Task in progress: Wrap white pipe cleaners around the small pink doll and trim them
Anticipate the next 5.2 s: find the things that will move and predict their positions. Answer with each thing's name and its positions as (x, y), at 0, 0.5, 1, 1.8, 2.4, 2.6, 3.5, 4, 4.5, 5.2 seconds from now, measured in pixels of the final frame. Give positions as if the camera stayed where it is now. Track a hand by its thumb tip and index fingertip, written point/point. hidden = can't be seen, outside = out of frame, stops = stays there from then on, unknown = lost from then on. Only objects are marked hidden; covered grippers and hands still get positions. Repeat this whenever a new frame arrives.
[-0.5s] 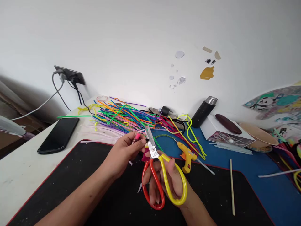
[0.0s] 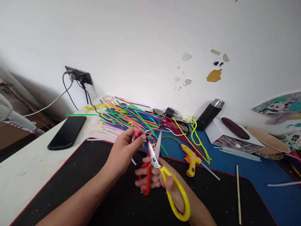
scissors with red and yellow handles: (159, 171) (161, 169) (159, 171) (165, 169) (164, 168) (164, 168) (161, 171) (161, 171) (163, 169) (165, 169)
small pink pipe cleaner doll: (137, 134) (139, 139) (141, 141) (147, 138) (147, 142) (147, 142) (145, 144) (144, 144) (147, 147) (137, 135)
left hand: (147, 134)/(143, 137) (148, 138)/(142, 142) (149, 142)/(146, 143) (154, 137)/(151, 144) (158, 143)/(148, 152) (157, 142)/(144, 152) (154, 146)/(146, 157) (154, 145)/(143, 156) (156, 150)/(147, 156) (149, 134)/(145, 137)
right hand: (171, 176)/(144, 160) (152, 164)/(149, 164) (146, 170)/(148, 167) (151, 163)/(151, 165) (152, 162)/(151, 163) (150, 163)/(150, 164) (147, 168)/(148, 167) (148, 167)/(149, 167) (150, 165)/(150, 165) (156, 161)/(153, 164)

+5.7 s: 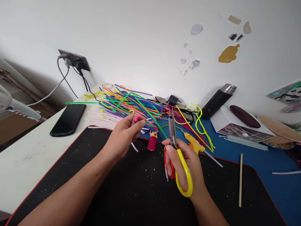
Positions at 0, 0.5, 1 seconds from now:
scissors with red and yellow handles: (176, 151) (171, 154) (166, 157)
small pink pipe cleaner doll: (136, 119) (135, 121) (139, 128)
left hand: (148, 120)/(145, 123) (146, 119)/(144, 122) (149, 128)/(148, 123)
right hand: (167, 144)/(163, 145) (161, 147)/(158, 148) (154, 152)/(153, 150)

